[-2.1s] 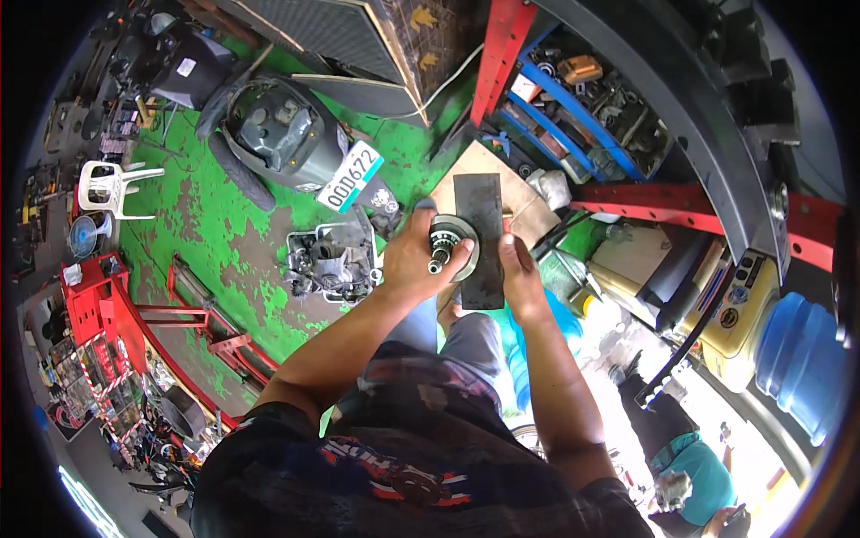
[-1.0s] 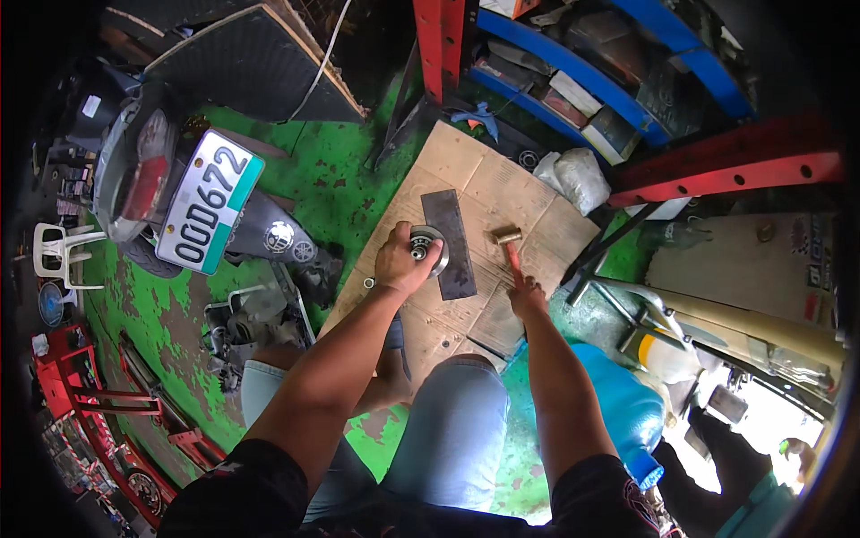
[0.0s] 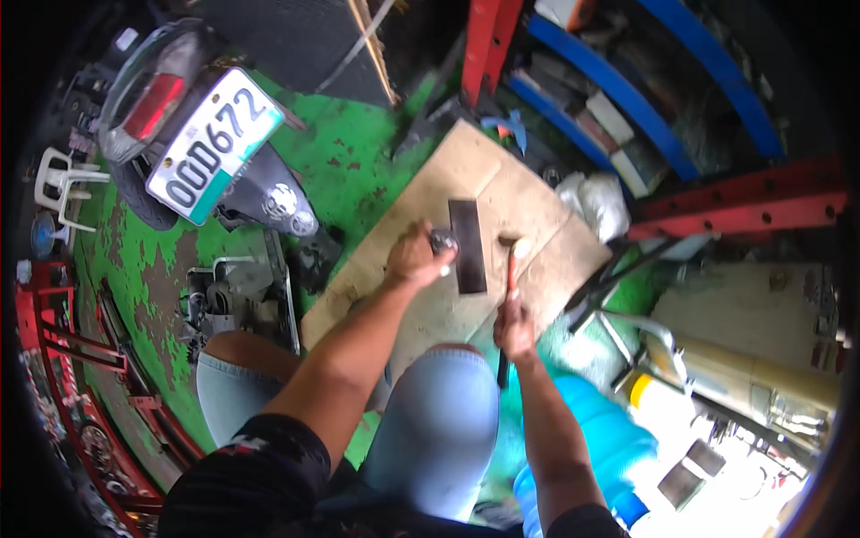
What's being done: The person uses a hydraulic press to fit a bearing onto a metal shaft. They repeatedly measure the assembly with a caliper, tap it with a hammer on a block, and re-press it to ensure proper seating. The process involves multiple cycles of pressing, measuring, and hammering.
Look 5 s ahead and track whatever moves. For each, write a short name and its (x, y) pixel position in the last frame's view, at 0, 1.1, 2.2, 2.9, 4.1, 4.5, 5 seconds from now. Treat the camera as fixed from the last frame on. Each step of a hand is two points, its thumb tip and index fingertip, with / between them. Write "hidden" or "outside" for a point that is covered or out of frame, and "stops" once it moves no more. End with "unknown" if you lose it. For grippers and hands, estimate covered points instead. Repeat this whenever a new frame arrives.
steel crankshaft with bearing: (438, 245) (426, 250) (464, 233) (466, 234) (468, 232) (468, 232) (461, 227)
dark rectangular metal block: (468, 246) (459, 250) (501, 247) (483, 249) (491, 240) stops
brass hammer with red handle: (511, 289) (542, 271) (542, 271) (542, 271) (537, 278) (716, 254) (546, 279)
left hand: (451, 247)/(426, 227) (437, 243)/(418, 221) (472, 226)/(455, 206) (474, 230)/(456, 210) (479, 228)/(461, 208) (479, 231)/(459, 212) (469, 228)/(449, 207)
right hand: (516, 288)/(505, 315) (464, 267)/(472, 264) (504, 265)/(502, 261) (489, 265)/(486, 264) (519, 292)/(536, 295) (718, 284)/(660, 256) (541, 276)/(535, 295)

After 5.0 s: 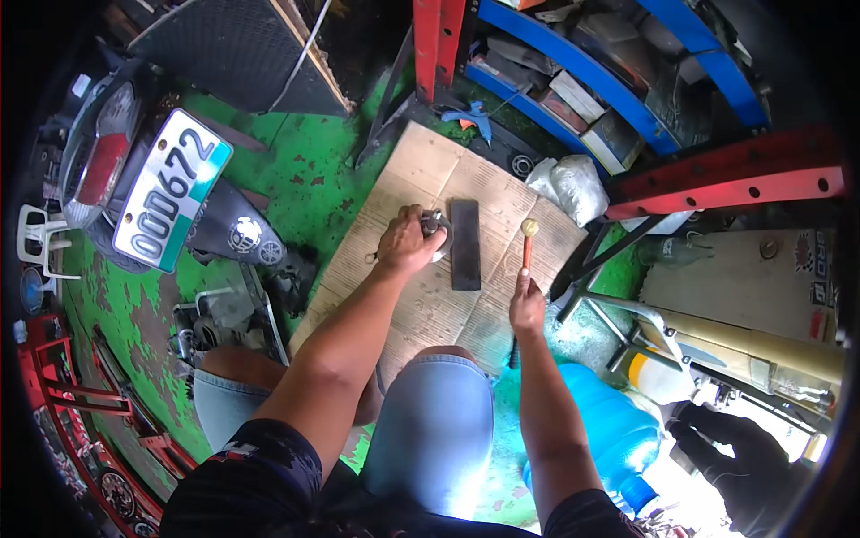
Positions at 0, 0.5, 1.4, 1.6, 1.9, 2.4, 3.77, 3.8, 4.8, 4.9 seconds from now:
steel crankshaft with bearing: (433, 230) (406, 219) hidden hidden hidden hidden hidden hidden hidden hidden
left hand: (441, 230)/(419, 211) (390, 194)/(405, 203) unknown
right hand: (521, 269)/(517, 288) (436, 264)/(460, 249) unknown

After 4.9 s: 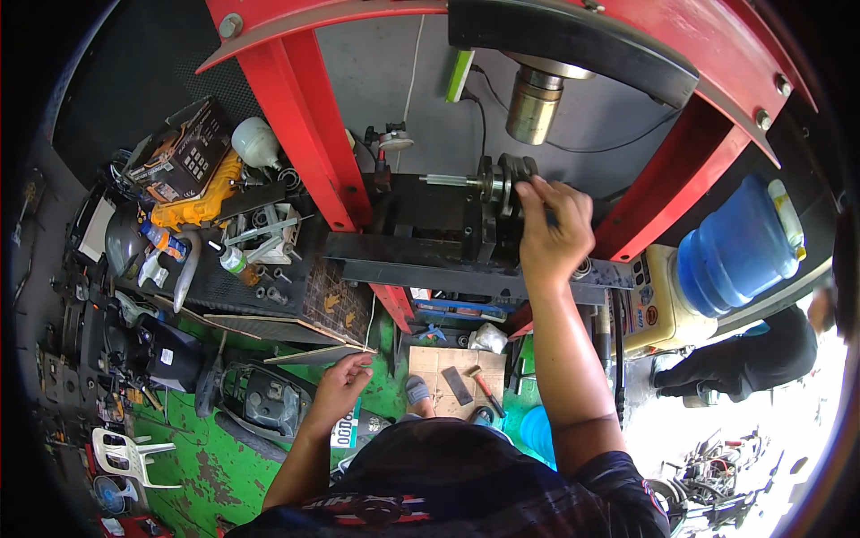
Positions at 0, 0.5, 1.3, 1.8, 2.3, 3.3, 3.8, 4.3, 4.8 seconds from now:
steel crankshaft with bearing: (508, 183) (513, 179) (522, 183) (515, 183) (504, 181) (352, 315) (298, 423) (289, 446) (307, 414)
steel vernier caliper: (263, 231) (263, 231) (263, 231) (263, 231) (263, 231) (263, 231) (250, 231) (243, 189) (287, 367)
left hand: (369, 372)/(369, 357) (373, 378)/(372, 364) (378, 376)/(377, 362) (387, 376)/(386, 361) (387, 372)/(384, 356) (342, 306)/(360, 252) (266, 423)/(281, 401) (259, 450)/(269, 428) (262, 413)/(279, 385)
right hand: (518, 187)/(532, 183) (514, 196)/(530, 197) (511, 200)/(526, 202) (513, 197)/(530, 199) (520, 188)/(533, 183) (352, 270)/(379, 320) (254, 232)/(256, 215) (255, 197)/(264, 182) (319, 382)/(305, 345)

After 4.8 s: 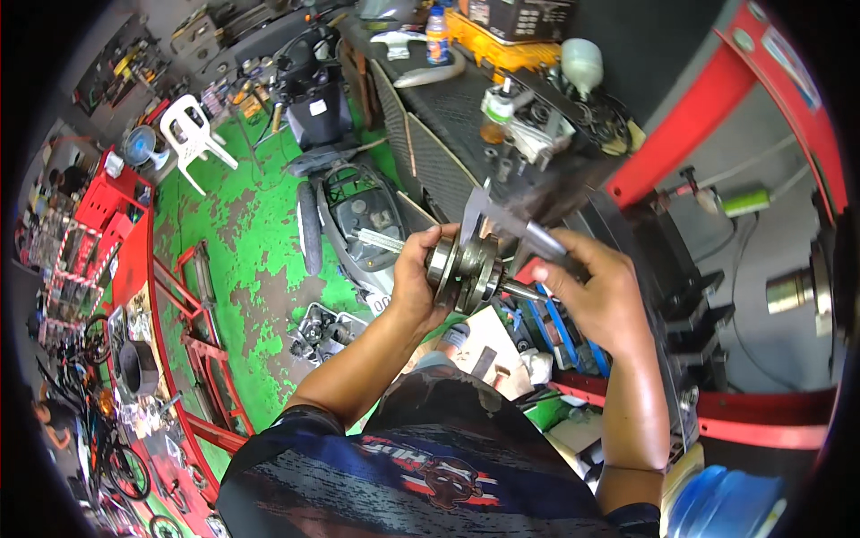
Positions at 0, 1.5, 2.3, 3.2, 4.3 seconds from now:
steel crankshaft with bearing: (465, 273) (508, 373) (504, 375) (520, 379) (531, 394)
steel vernier caliper: (521, 230) (551, 365) (541, 370) (548, 377) (561, 391)
left hand: (431, 229)/(470, 228) (488, 340)/(539, 315) (469, 342)/(537, 313) (490, 361)/(549, 319) (510, 373)/(564, 334)
right hand: (540, 271)/(554, 235) (564, 424)/(599, 376) (555, 430)/(596, 380) (564, 436)/(606, 386) (568, 449)/(614, 404)

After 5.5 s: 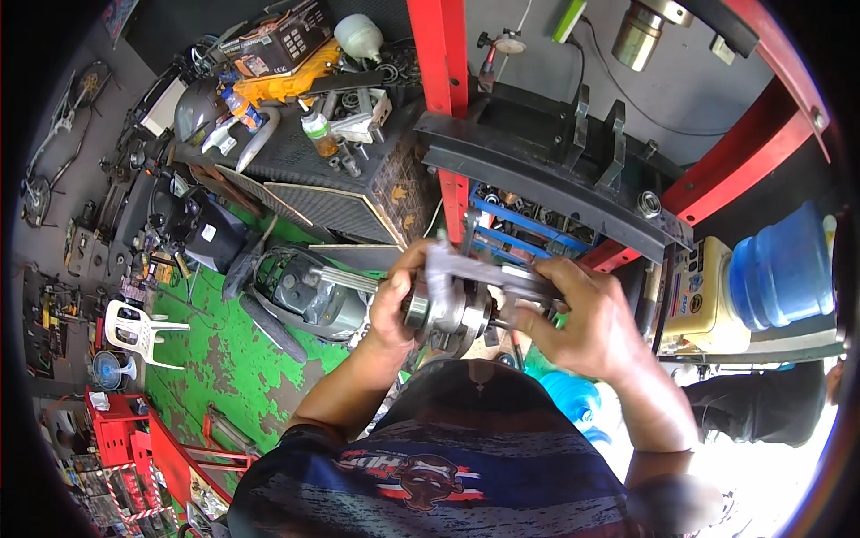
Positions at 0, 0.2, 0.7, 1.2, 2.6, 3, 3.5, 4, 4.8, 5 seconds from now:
steel crankshaft with bearing: (447, 307) (459, 297) (500, 274) (485, 255) (476, 274) (475, 278) (476, 285) stops
steel vernier caliper: (494, 276) (494, 285) (579, 211) (527, 190) (511, 241) (511, 251) (511, 261) stops
left hand: (395, 273)/(455, 253) (412, 242)/(463, 237) (481, 231)/(501, 270) (455, 209)/(495, 216) (426, 233)/(471, 232) (433, 249)/(467, 224) (430, 264)/(468, 223) stops
right hand: (520, 308)/(536, 273) (509, 285)/(525, 273) (560, 244)/(538, 258) (520, 213)/(520, 235) (542, 275)/(543, 230) (546, 288)/(546, 233) (553, 298)/(553, 241) stops

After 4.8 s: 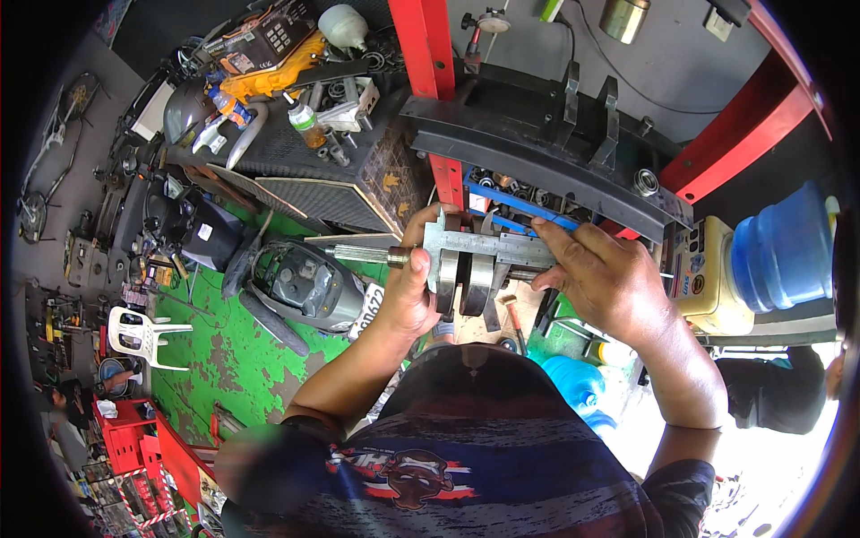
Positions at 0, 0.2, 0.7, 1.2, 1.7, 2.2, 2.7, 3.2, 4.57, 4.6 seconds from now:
steel crankshaft with bearing: (464, 274) (465, 274) (468, 271) (467, 268) (445, 269) (339, 318) (303, 350) (381, 258) (497, 295) (498, 295)
steel vernier caliper: (499, 247) (500, 247) (503, 243) (502, 242) (478, 239) (350, 98) (333, 67) hidden hidden hidden
left hand: (415, 255)/(457, 204) (416, 254)/(456, 205) (419, 250)/(459, 203) (419, 246)/(460, 203) (389, 236)/(442, 215) (303, 309)/(339, 295) (276, 348)/(298, 327) (352, 241)/(378, 245) (502, 291)/(491, 286) (504, 291)/(492, 286)
right hand: (546, 288)/(543, 223) (545, 286)/(543, 220) (547, 283)/(545, 219) (546, 280)/(544, 216) (516, 274)/(513, 223) (365, 122)/(370, 107) (345, 75)/(347, 64) (382, 222)/(395, 234) (520, 324)/(523, 327) (521, 322)/(522, 328)

